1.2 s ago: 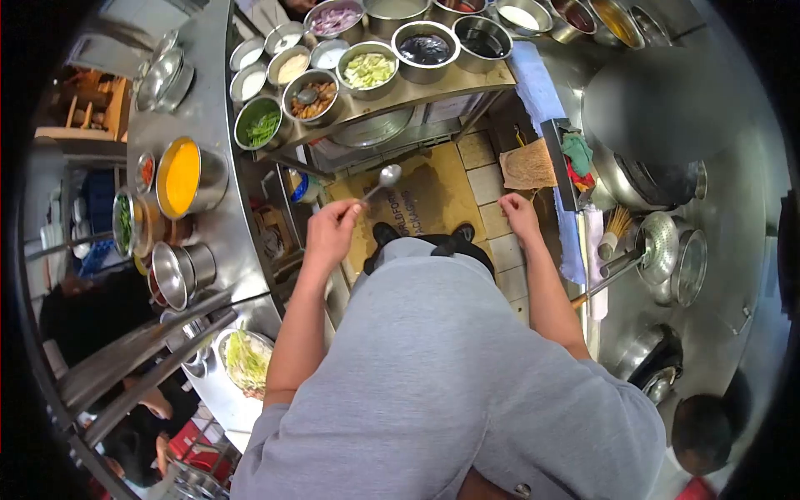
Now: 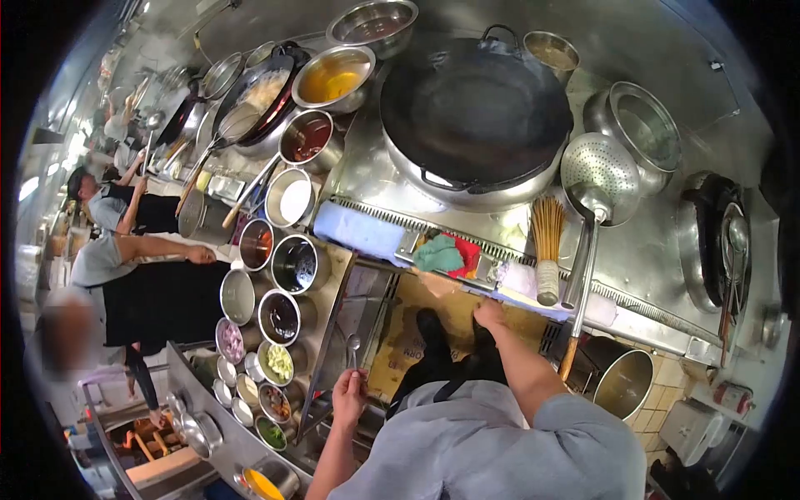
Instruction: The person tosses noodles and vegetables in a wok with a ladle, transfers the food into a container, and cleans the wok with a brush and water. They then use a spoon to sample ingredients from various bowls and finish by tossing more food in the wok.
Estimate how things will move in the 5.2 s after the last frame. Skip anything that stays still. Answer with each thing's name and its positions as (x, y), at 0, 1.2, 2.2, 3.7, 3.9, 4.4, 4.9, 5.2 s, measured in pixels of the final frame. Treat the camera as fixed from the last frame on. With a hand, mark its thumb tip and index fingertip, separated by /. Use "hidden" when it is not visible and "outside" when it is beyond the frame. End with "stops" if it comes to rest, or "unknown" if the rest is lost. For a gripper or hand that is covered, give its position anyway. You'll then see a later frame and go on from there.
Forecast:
small metal spoon: (354, 352) (455, 35) (429, 52) (403, 35) (341, 39) (287, 311) (219, 425) hidden
left hand: (356, 372)/(365, 372) (349, 256)/(358, 248) (356, 350)/(360, 350) (355, 362)/(358, 364) (364, 372)/(369, 373) (390, 411)/(394, 411) (416, 446)/(419, 446) (422, 443)/(427, 439)
right hand: (477, 305)/(481, 297) (464, 48)/(460, 49) (443, 61)/(440, 62) (426, 22)/(427, 24) (382, 26)/(371, 20) (292, 295)/(288, 295) (207, 414)/(209, 407) (324, 421)/(334, 409)

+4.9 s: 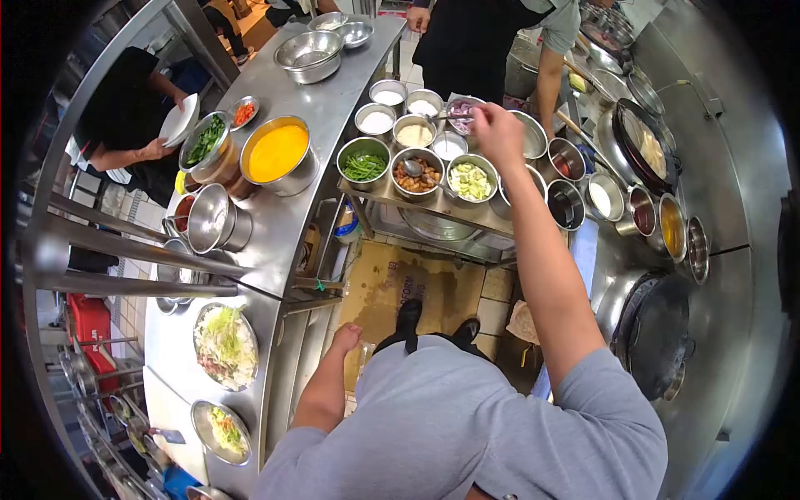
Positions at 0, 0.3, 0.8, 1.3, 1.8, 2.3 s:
left hand: (360, 329)/(359, 331) (362, 333)/(362, 334) (582, 341)/(594, 338) (617, 358)/(632, 343) stops
right hand: (477, 110)/(477, 110) (441, 250)/(447, 255) (469, 438)/(469, 435) (475, 458)/(473, 454) (466, 454)/(464, 454) (570, 402)/(578, 403)

